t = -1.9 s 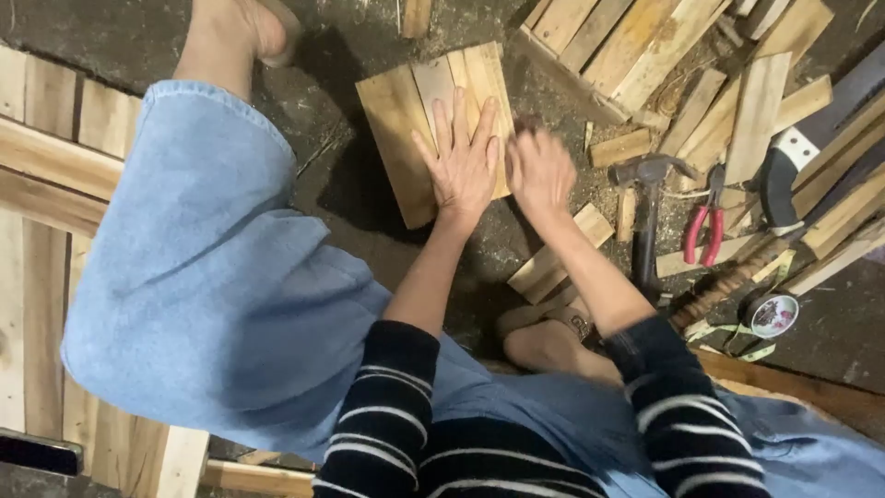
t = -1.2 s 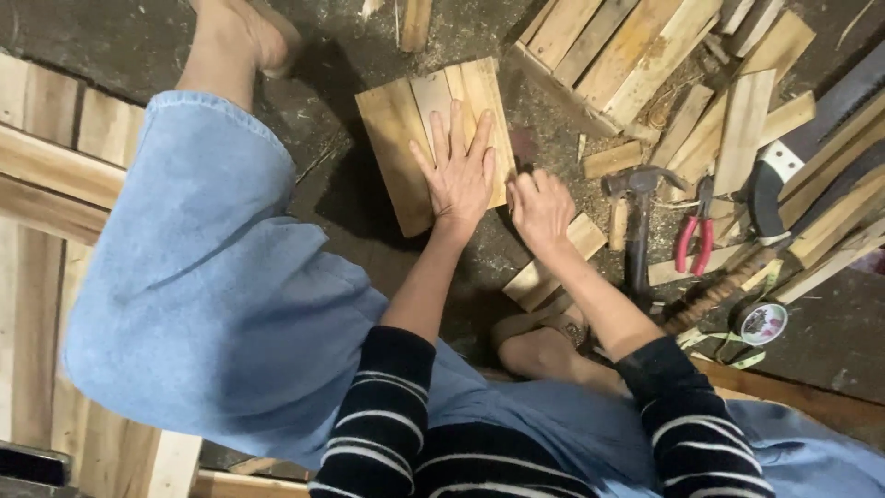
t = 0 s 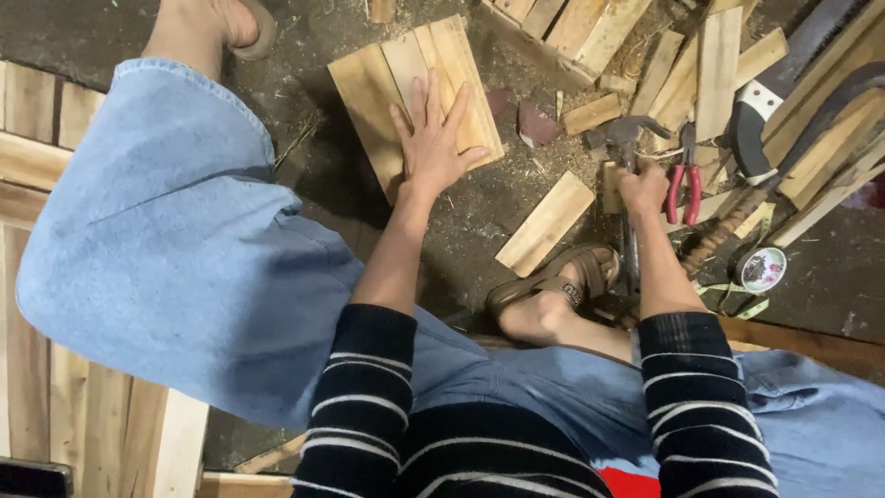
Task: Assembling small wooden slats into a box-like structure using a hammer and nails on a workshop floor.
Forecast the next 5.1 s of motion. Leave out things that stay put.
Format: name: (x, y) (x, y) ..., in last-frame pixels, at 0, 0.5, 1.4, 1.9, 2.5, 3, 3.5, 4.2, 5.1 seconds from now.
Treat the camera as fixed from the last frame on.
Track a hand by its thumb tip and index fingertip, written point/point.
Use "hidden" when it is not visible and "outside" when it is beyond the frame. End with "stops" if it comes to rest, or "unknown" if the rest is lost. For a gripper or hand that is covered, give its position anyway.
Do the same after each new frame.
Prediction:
small slatted wooden box: (413, 101) (412, 103) (412, 105) (423, 105) (418, 105) (421, 103) (443, 85) (448, 77) (460, 68)
claw hammer with black handle: (629, 184) (556, 187) (543, 173) (603, 132) (531, 167) (529, 171) (565, 126) (555, 136) (563, 141)
left hand: (487, 154)/(466, 86) (467, 126)/(466, 88) (466, 129)/(466, 87) (450, 197)/(451, 164) (432, 190)/(414, 148) (414, 181)/(415, 144) (449, 174)/(401, 158) (491, 146)/(448, 143) (429, 70)/(395, 28)
right hand: (620, 174)/(632, 168) (534, 165)/(533, 167) (529, 141)/(527, 156) (589, 130)/(600, 131) (502, 156)/(513, 153) (501, 166)/(507, 157) (546, 118)/(561, 121) (538, 142)/(546, 139) (541, 147)/(551, 146)

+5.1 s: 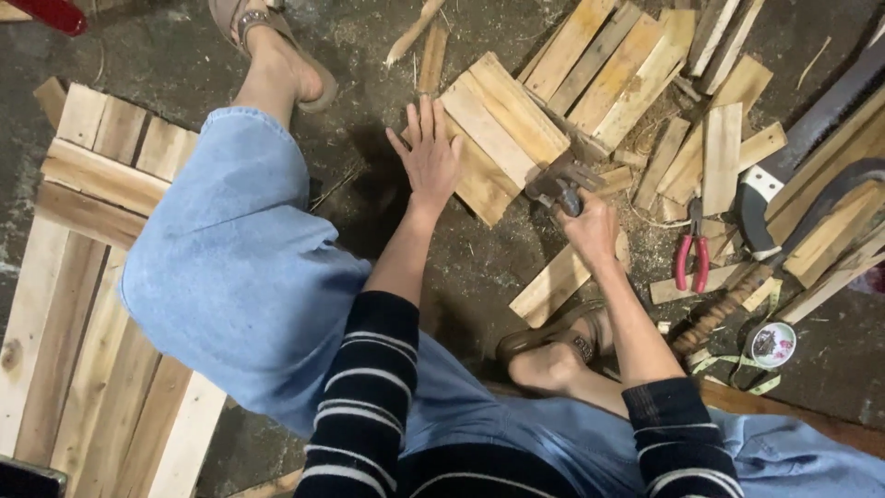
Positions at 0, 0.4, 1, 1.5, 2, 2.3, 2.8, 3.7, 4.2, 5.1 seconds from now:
small slatted wooden box: (488, 138) (487, 146) (497, 157) (496, 166) (495, 166) (493, 164) (495, 159) (483, 160) (485, 175) (489, 177)
claw hammer with black handle: (575, 208) (569, 226) (516, 135) (485, 115) (508, 115) (505, 119) (487, 120) (578, 196) (571, 198) (561, 196)
left hand: (461, 138)/(436, 102) (462, 124)/(449, 94) (452, 140)/(448, 123) (448, 141)/(449, 125) (443, 137)/(446, 122) (441, 136)/(444, 123) (442, 138)/(444, 123) (445, 116)/(441, 115) (442, 135)/(438, 137) (452, 146)/(444, 137)
right hand: (555, 211)/(564, 211) (546, 225)/(554, 223) (503, 139)/(512, 141) (465, 113)/(477, 110) (479, 113)/(494, 109) (482, 118)/(492, 135) (471, 121)/(487, 120) (586, 164)/(579, 180) (573, 159)/(565, 177) (557, 165)/(551, 184)

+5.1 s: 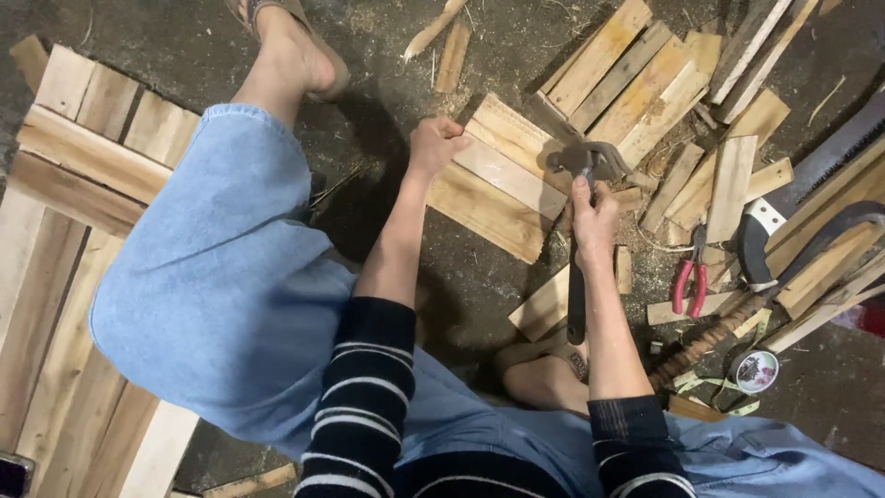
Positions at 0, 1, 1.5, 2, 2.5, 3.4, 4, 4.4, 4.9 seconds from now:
small slatted wooden box: (505, 178) (507, 169) (507, 172) (501, 164) (506, 167) (511, 179) (517, 178) (521, 176) (537, 164)
claw hammer with black handle: (584, 212) (503, 141) (486, 124) (470, 135) (488, 136) (654, 233) (645, 252) (613, 268) (641, 335)
left hand: (470, 143)/(461, 131) (443, 176)/(439, 162) (443, 175)/(439, 157) (441, 174)/(439, 153) (441, 168)/(439, 148) (456, 144)/(457, 144) (465, 146)/(458, 144) (467, 155)/(461, 147) (471, 149)/(465, 137)
right hand: (583, 179)/(574, 197) (507, 138)/(512, 133) (478, 120)/(494, 141) (469, 143)/(484, 136) (490, 140)/(501, 139) (678, 192)/(655, 204) (663, 197)/(653, 209) (614, 233)/(618, 242) (575, 201)/(607, 171)

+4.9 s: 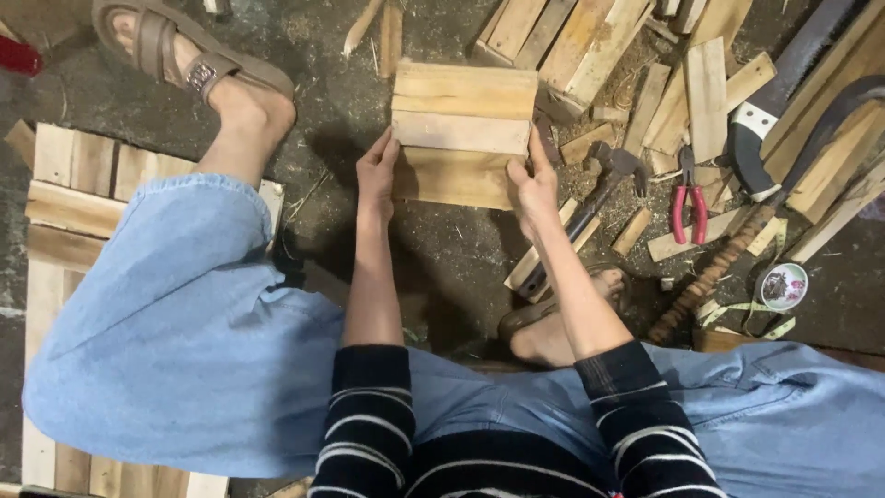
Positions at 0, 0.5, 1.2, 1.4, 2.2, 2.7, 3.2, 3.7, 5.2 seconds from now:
small slatted wooden box: (460, 134) (524, 81) (627, 90) (645, 93) (625, 100) (620, 103) (590, 116) (585, 108) (394, 137)
left hand: (395, 140)/(391, 129) (412, 124)/(397, 66) (474, 153)/(464, 58) (484, 167)/(480, 69) (474, 127)/(475, 102) (465, 115)/(491, 103) (503, 142)/(485, 135) (518, 124)/(484, 96) (369, 171)/(351, 190)
right hand: (502, 159)/(527, 120) (607, 127)/(662, 63) (725, 142)/(813, 71) (742, 152)/(807, 76) (739, 157)/(791, 69) (733, 151)/(769, 73) (689, 146)/(696, 98) (702, 116)/(695, 94) (541, 177)/(540, 156)

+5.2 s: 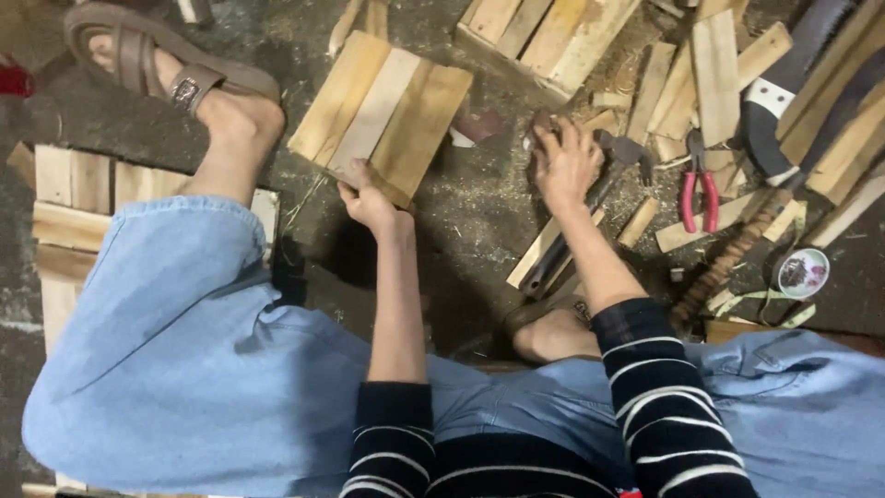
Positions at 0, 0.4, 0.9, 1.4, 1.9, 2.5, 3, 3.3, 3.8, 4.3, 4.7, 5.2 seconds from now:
small slatted wooden box: (380, 118) (399, 125) (439, 130) (437, 132) (420, 144) (421, 169) (410, 172) (409, 173) (412, 178) (410, 171) (411, 172) (407, 178)
reddish-brown sandpaper piece: (541, 129) (525, 123) (473, 146) (469, 153) (466, 171) (473, 172) (497, 140) (497, 142) (488, 139) (478, 136) hidden hidden
left hand: (356, 156)/(340, 175) (405, 168)/(381, 191) (415, 179)/(374, 163) (440, 199)/(425, 172) (452, 189)/(429, 159) (407, 151)/(370, 134) (451, 183)/(434, 153) (451, 182)/(435, 150) (449, 187)/(432, 155) (440, 190)/(418, 163) (431, 191)/(416, 165) (433, 195)/(418, 170)
right hand: (539, 151)/(537, 129) (543, 108)/(553, 102) (478, 145)/(483, 131) (474, 160)/(484, 150) (468, 174)/(474, 167) (459, 175)/(469, 164) (494, 137)/(508, 125) (495, 135)/(500, 138) (463, 190)/(468, 193) (475, 128)/(482, 134) (448, 171)/(457, 175) (451, 140)/(461, 146)

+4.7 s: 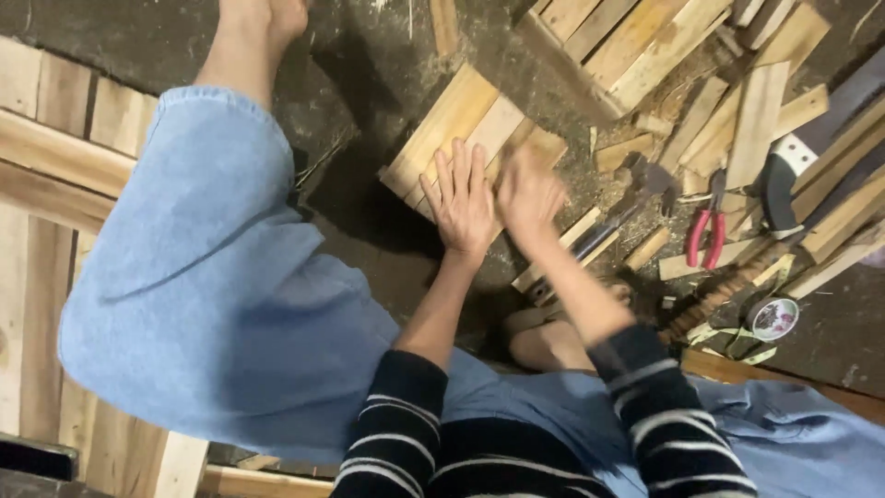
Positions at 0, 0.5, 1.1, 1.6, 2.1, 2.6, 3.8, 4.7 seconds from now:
left hand: (487, 177)/(480, 147) (488, 182)/(481, 153) (486, 182)/(479, 153) (474, 181)/(474, 154) (459, 187)/(454, 155) (461, 184)/(449, 153) (490, 177)/(490, 146) (493, 177)/(494, 147)
right hand: (505, 160)/(514, 167) (519, 129)/(527, 138) (503, 153)/(512, 163) (507, 155)/(511, 140) (510, 155)/(517, 163) (490, 197)/(498, 209) (558, 133)/(567, 140) (544, 172)/(550, 164)

